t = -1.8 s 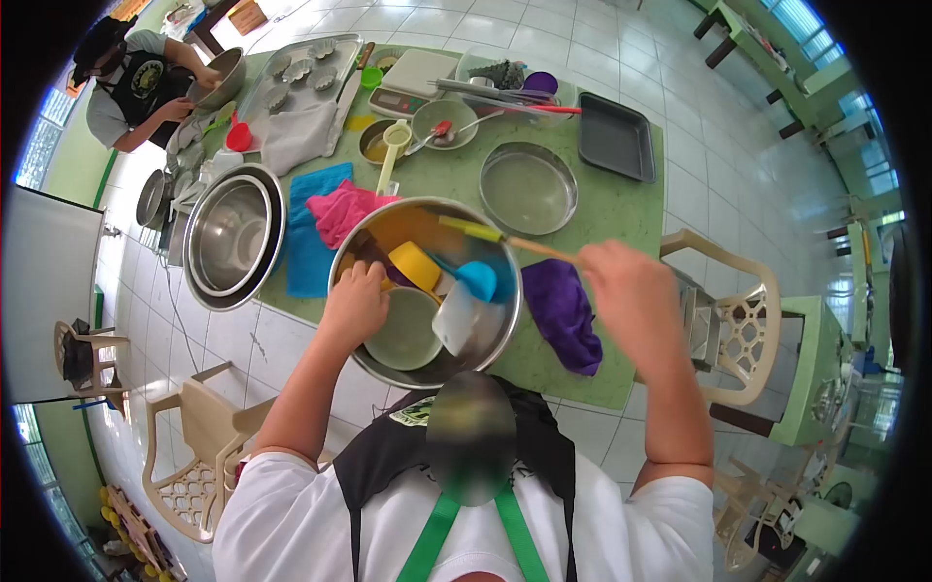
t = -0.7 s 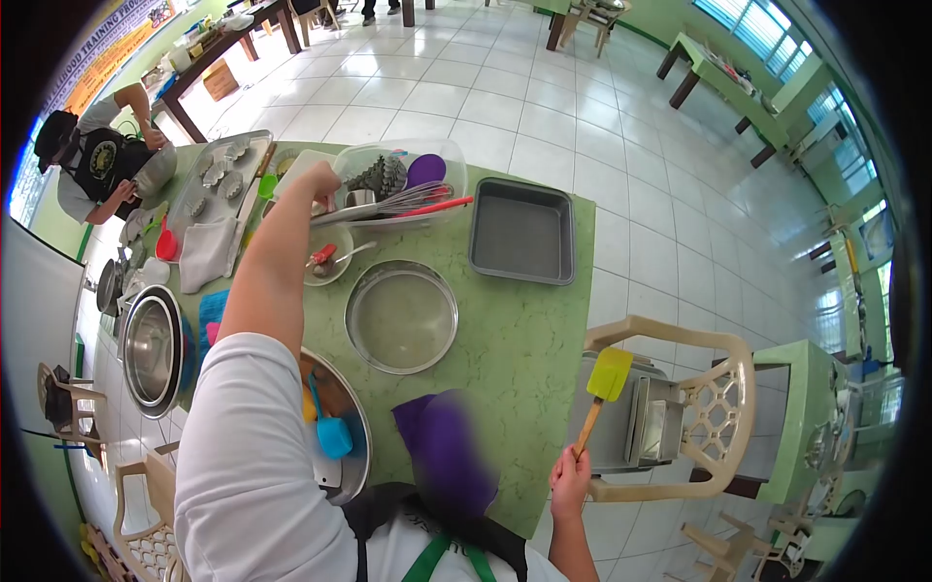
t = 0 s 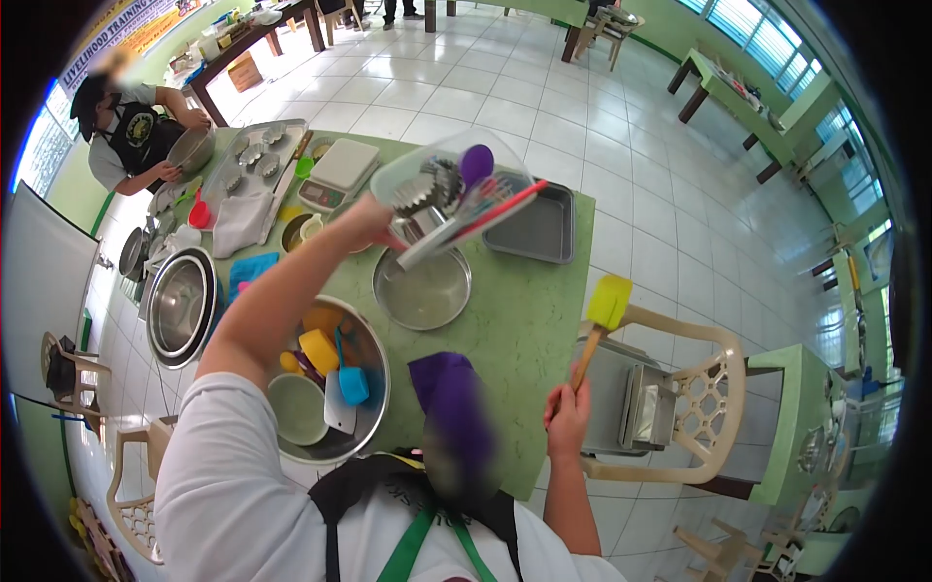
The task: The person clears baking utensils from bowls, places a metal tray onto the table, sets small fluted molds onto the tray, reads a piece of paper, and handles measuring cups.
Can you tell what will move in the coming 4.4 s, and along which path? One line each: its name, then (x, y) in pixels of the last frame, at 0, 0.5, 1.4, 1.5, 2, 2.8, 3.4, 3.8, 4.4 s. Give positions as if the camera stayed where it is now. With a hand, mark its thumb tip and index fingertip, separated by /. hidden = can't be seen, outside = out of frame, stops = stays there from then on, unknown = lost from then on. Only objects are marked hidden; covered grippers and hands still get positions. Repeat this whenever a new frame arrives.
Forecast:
yellow-green spatula with wooden handle: (597, 329) (604, 386) (576, 346) stops
clear plastic utensil container: (451, 189) (520, 358) (508, 363) stops
small pale green bowl: (296, 409) (296, 409) (296, 409) (300, 410) (257, 393) (240, 408) stops
white plastic dough scraper: (339, 404) (339, 404) (339, 404) (339, 404) (326, 428) (340, 335) hidden hidden hidden
blue measuring cup: (352, 383) (352, 383) (352, 383) (352, 383) (352, 383) (352, 383) (352, 383) (342, 373) (292, 337)
yellow nested measuring cups: (319, 351) (319, 351) (319, 351) (319, 351) (319, 351) (319, 351) (313, 358) (309, 356) (285, 341)
left hand: (400, 219)/(398, 206) (487, 406)/(471, 396) (283, 395)/(281, 378) (272, 396)/(276, 379) (244, 402)/(241, 373) (276, 378)/(289, 354) (293, 352)/(312, 340) (287, 348)/(299, 339) (283, 326)/(291, 324)
right hand: (569, 385)/(566, 373) (616, 444)/(616, 411) (519, 324)/(516, 317) (401, 384)/(396, 372) (320, 419)/(319, 405) (355, 349)/(343, 327) (334, 355)/(329, 351) (340, 361)/(337, 359) (300, 331)/(307, 316)

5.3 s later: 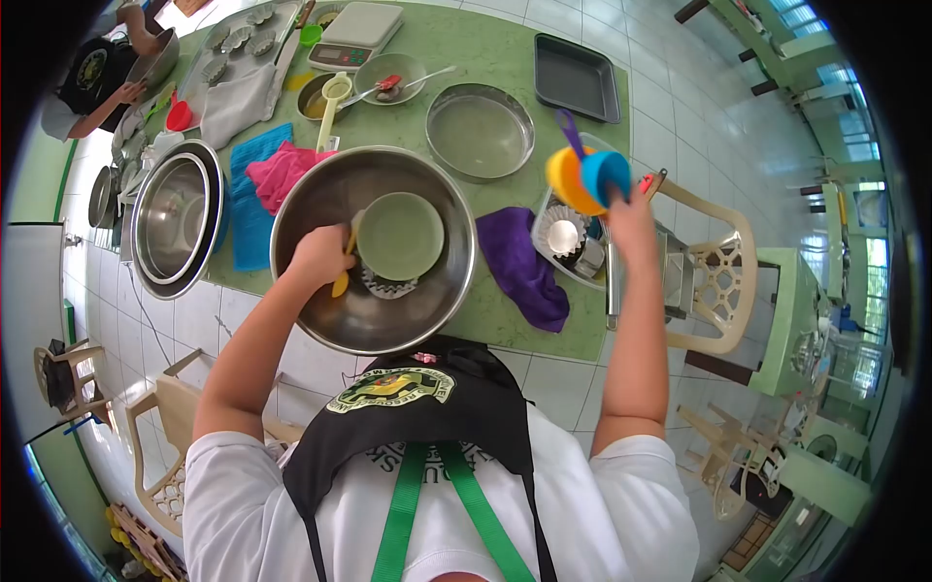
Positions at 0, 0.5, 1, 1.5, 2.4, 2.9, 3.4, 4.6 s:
clear plastic utensil container: (582, 230) (582, 230) (582, 230) (582, 230) (582, 230) (582, 230) (582, 230) (587, 124)
small pale green bowl: (399, 236) (399, 236) (399, 236) (399, 236) (376, 241) (612, 163) (590, 184) (477, 11)
yellow nested measuring cups: (574, 179) (614, 164) (610, 165) (616, 167) (505, 32) stops
yellow-handled knife and measuring spoons: (345, 265) (294, 259) (535, 218) (592, 209) (437, 24) stops
small fluted metal mold: (386, 279) (386, 279) (386, 279) (386, 279) (347, 299) (351, 263) (361, 257) (361, 257)
left hand: (350, 262)/(340, 245) (297, 265)/(289, 266) (559, 229)/(536, 227) (601, 244)/(588, 201) (327, 297)/(324, 274) (340, 276)/(348, 254) outside (324, 311)/(288, 284)
right hand: (607, 182)/(608, 181) (606, 191)/(637, 165) (627, 209)/(639, 185) (629, 215)/(637, 195) (404, 222)/(404, 205) (637, 193)/(611, 149) (631, 222)/(624, 190) (649, 166)/(645, 142)

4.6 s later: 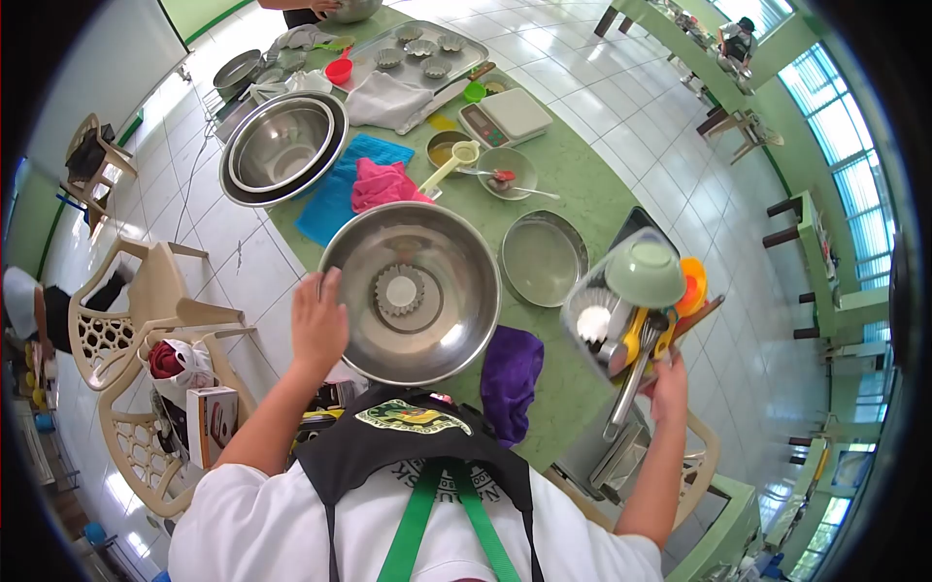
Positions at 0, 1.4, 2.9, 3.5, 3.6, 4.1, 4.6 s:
clear plastic utensil container: (629, 303) (583, 168) stops
large steel mixing bowl: (409, 294) (409, 294) (402, 264) (370, 270) (356, 280) (331, 281) (274, 160)
small fluted metal mold: (400, 291) (424, 282) (573, 132) stops
nested steel mixing bowls: (282, 147) (282, 147) (282, 147) (283, 145) (285, 145) (277, 141) (253, 131)
left hand: (345, 310)/(336, 271) (438, 298)/(437, 234) (297, 251)/(290, 231) (251, 191)/(257, 195) (251, 187)/(257, 194) (240, 192)/(254, 186) (205, 193)/(219, 185)
right hand: (656, 360)/(665, 339) (513, 198)/(521, 183) (466, 318)/(462, 316) (403, 333)/(398, 342) (390, 337)/(385, 345) (363, 332)/(361, 342) (292, 201)/(329, 193)

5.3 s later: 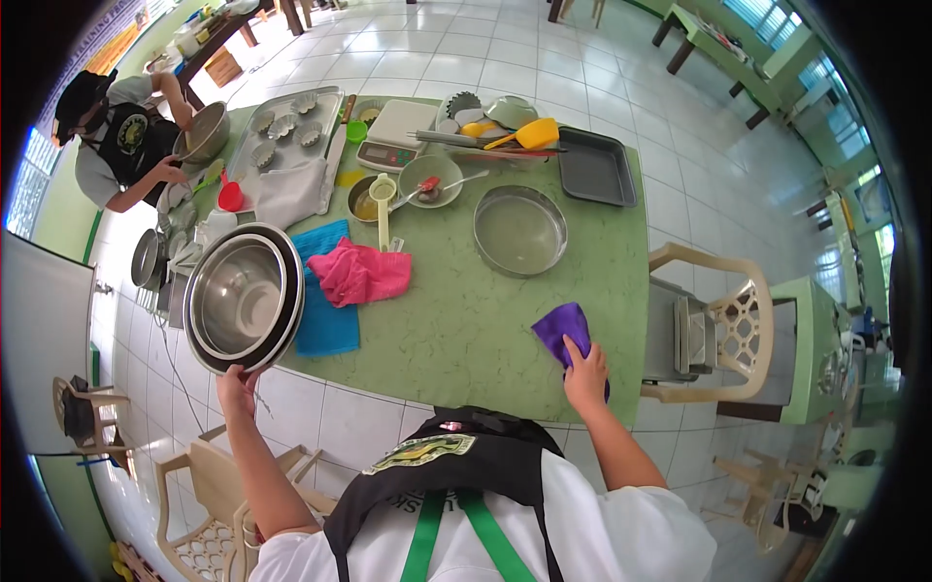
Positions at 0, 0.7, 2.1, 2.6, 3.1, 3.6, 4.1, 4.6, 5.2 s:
purple cloth: (568, 340) (603, 296) stops
large metal tray: (667, 330) (667, 330) (678, 318) (720, 306) (715, 293) (708, 287) (716, 275) (667, 299) (477, 385)
small shallow metal baking pan: hidden hidden hidden (731, 331) (731, 331) (693, 310) (681, 306) (664, 324) (662, 333)
left hand: (238, 366)/(241, 357) (242, 360)/(216, 362) (650, 322)/(645, 315) (715, 322)/(713, 306) (706, 313)/(706, 299) (690, 311)/(690, 301) (689, 311)/(694, 299) (628, 354)/(625, 345) (355, 439)/(335, 413)
right hand: (571, 369)/(567, 337) (607, 326)/(610, 299) (692, 362)/(701, 347) (688, 369)/(697, 351) (680, 369)/(678, 350) (653, 363)/(652, 353) (655, 357)/(654, 354) (652, 372)/(653, 369) (663, 298)/(661, 297)

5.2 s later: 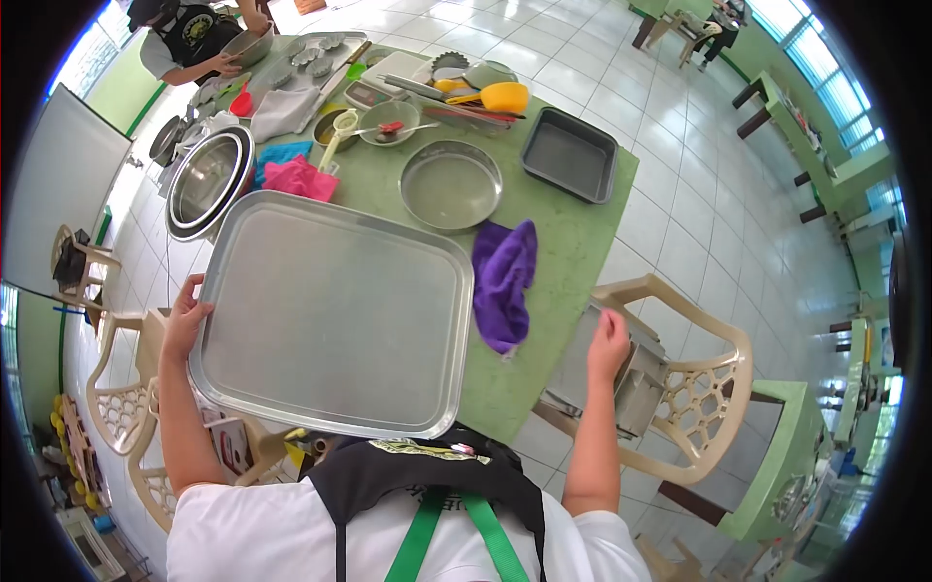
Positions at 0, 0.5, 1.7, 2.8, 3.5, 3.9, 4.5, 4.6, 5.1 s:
large metal tray: (335, 313) (285, 273) (440, 127) (375, 230) (413, 263) (425, 267) stops
round metal sieve: (450, 185) (484, 176) (590, 350) (594, 364) stops
left hand: (207, 304)/(205, 277) (176, 254)/(178, 225) (377, 222)/(383, 191) (343, 186)/(350, 174) outside (68, 117)/(63, 115) (222, 243)/(220, 237) (243, 243)/(244, 235) (292, 209)/(307, 191)
right hand: (598, 316)/(599, 314) (516, 226)/(528, 226) (596, 339)/(612, 337) (513, 336)/(545, 321) (495, 339)/(529, 340) (462, 430)/(455, 464) (386, 333)/(390, 359) (365, 309)/(372, 330) (350, 244)/(359, 229)

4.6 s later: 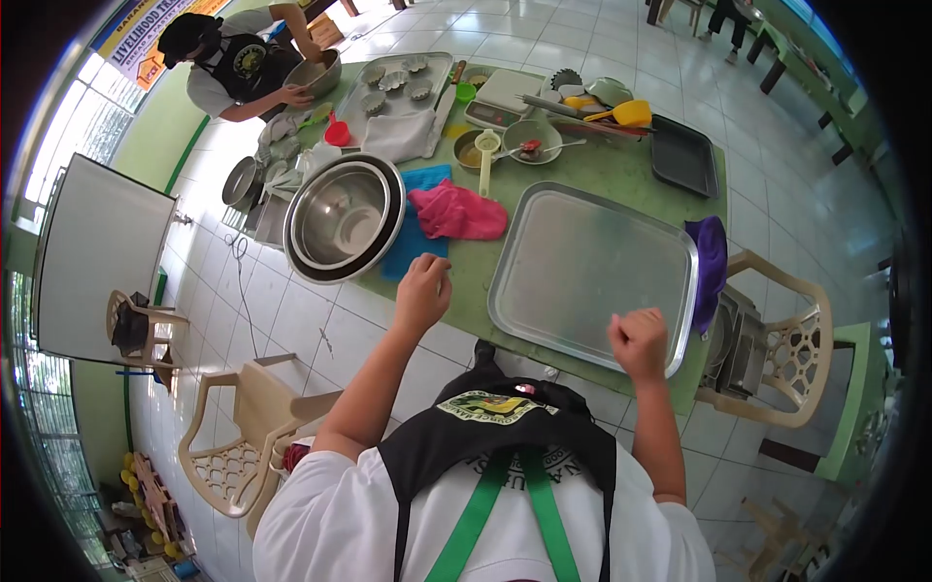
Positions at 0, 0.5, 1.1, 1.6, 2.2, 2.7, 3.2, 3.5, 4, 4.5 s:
small fluted metal mold: (566, 81) (566, 81) (566, 81) (566, 81) (566, 81) (566, 81) (566, 80) (574, 55) (562, 201) (630, 230)
small fluted metal mold: hidden hidden hidden hidden hidden hidden hidden (572, 60) (571, 222) (563, 224)
left hand: (441, 275)/(443, 267) (462, 235)/(473, 216) (474, 236)/(480, 209) (469, 242)/(477, 220) (464, 257)/(478, 236) (496, 188)/(502, 169) (557, 72)/(560, 68) (560, 54)/(564, 44) (562, 194)/(567, 190) (601, 228)/(605, 214)
right hand: (617, 318)/(629, 334) (548, 262)/(554, 247) (540, 277)/(540, 251) (533, 272)/(526, 247) (531, 272)/(523, 249) (563, 264)/(564, 240) (615, 276)/(625, 256) stops

